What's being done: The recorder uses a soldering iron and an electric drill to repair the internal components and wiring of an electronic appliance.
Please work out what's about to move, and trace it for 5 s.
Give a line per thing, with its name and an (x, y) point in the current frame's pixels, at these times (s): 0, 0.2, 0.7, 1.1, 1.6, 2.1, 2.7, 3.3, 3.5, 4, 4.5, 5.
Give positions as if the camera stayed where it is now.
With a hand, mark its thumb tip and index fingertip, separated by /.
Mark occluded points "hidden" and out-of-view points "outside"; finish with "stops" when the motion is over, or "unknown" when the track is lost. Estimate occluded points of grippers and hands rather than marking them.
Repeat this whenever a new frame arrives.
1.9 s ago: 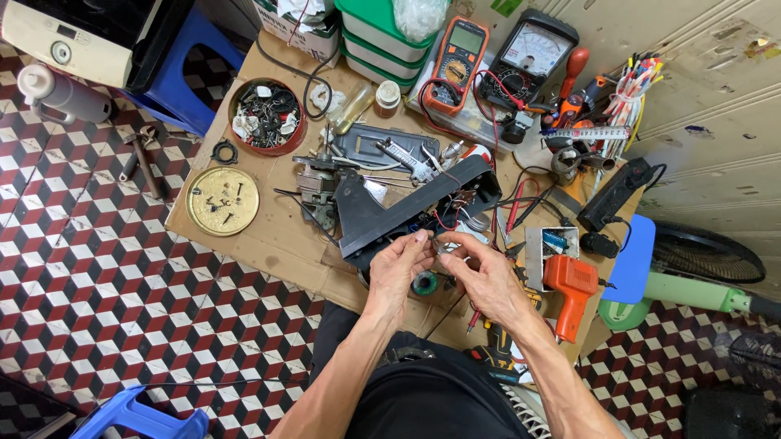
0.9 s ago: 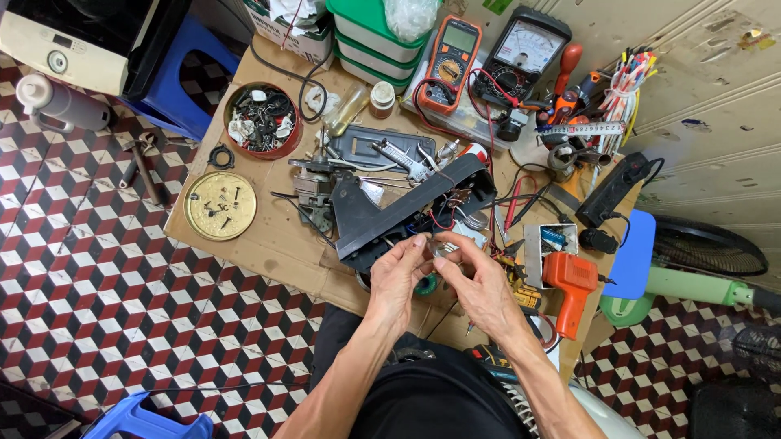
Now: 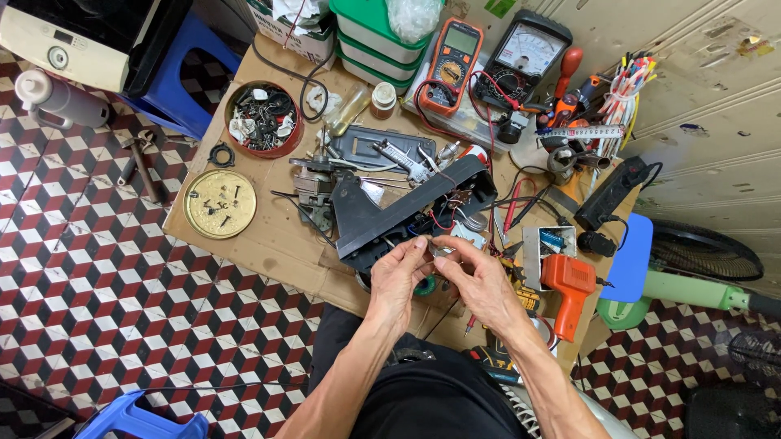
green-handled cutter: (454, 259) (455, 262) (466, 283) stops
right hand: (439, 264)/(434, 243) (441, 262)/(435, 244) (447, 260)/(437, 244) (447, 259)/(436, 243) (448, 258)/(436, 241) (449, 260)/(437, 241) (450, 253)/(437, 238) stops

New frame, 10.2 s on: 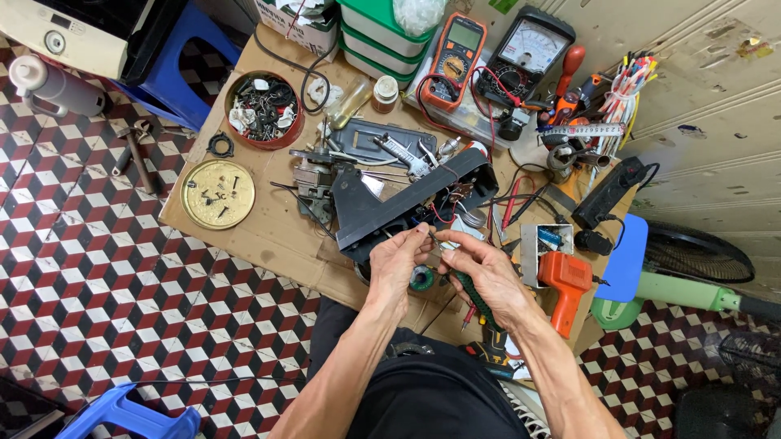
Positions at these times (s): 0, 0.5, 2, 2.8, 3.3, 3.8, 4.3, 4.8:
green-handled cutter: (467, 284) (468, 285) (464, 253) stops
left hand: (422, 228)/(431, 233) (422, 227)/(429, 232) (427, 239)/(431, 236) (430, 241)/(432, 241) stops

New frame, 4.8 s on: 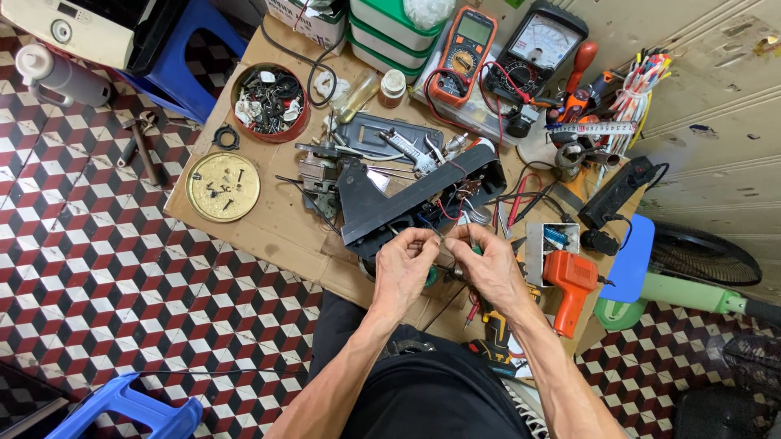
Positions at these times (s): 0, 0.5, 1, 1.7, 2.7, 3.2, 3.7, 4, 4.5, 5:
green-handled cutter: (473, 249) (472, 254) (491, 298) (429, 329) (411, 284) (412, 283) (433, 264) (458, 285) (415, 268) (428, 264)
left hand: (434, 241)/(434, 241) (425, 233)/(430, 234) (426, 236)/(428, 231) (430, 228)/(435, 215) (436, 231)/(441, 230) (434, 234)/(439, 236) stops
right hand: (452, 240)/(451, 241) (447, 247)/(449, 244) (483, 248)/(473, 237) (441, 289)/(430, 269) (424, 250)/(441, 235) (424, 252)/(436, 238) (424, 252)/(441, 239) (447, 268)/(462, 254) (421, 256)/(438, 241) (421, 253)/(438, 241)

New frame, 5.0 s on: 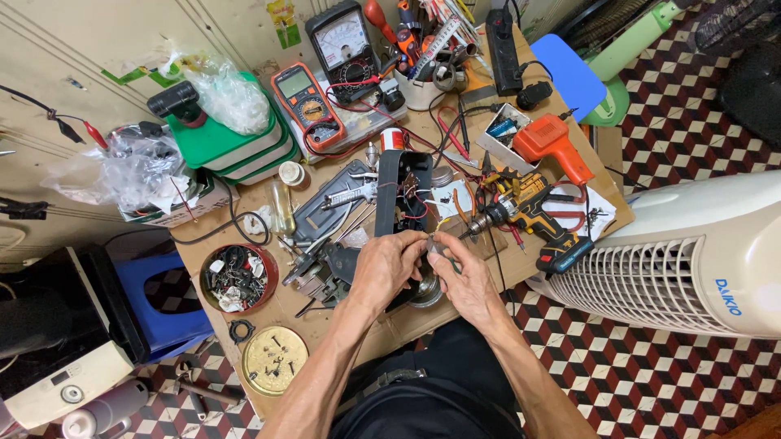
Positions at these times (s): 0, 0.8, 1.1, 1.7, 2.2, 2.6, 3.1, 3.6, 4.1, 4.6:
green-handled cutter: (444, 259) (447, 262) (450, 259) (448, 260) (442, 267) (449, 256) (475, 257) (464, 244) (440, 258) (439, 258)
right hand: (431, 259)/(432, 236) (430, 261)/(432, 239) (432, 259)/(432, 236) (432, 258)/(433, 233) (432, 255)/(429, 235) (435, 253)/(433, 234) (472, 241)/(471, 221) (453, 244)/(451, 224) (433, 253)/(430, 231) (432, 251)/(429, 231)

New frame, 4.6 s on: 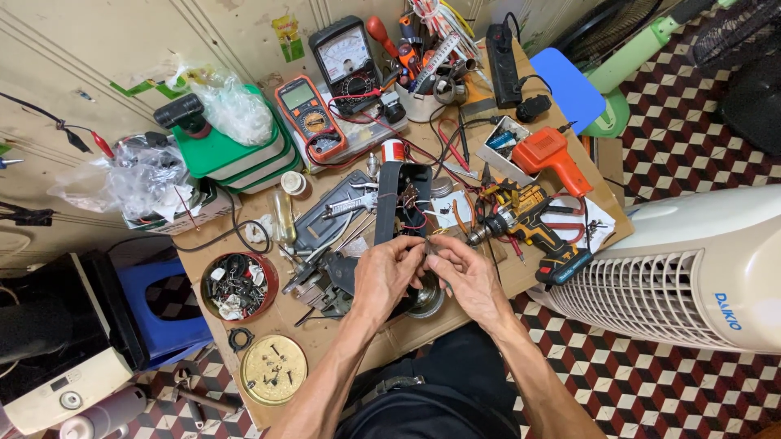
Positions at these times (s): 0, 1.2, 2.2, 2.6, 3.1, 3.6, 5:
green-handled cutter: (441, 268) (446, 280) (445, 264) (501, 222) hidden hidden hidden
cream-sleeved appliance wire: (427, 243) (429, 251) (434, 249) (432, 248) (423, 260) (439, 257) (431, 252)
left hand: (420, 248)/(425, 244) (424, 256)/(429, 252) (426, 255)/(430, 251) (422, 252)/(425, 242) (415, 277)/(406, 258) (414, 258)/(422, 249) (406, 253)/(412, 249)
right hand: (433, 261)/(431, 240) (436, 267)/(432, 249) (450, 264)/(444, 247) (493, 232)/(500, 213) (435, 248)/(429, 225) (436, 250)/(435, 244) (439, 252)/(439, 241)

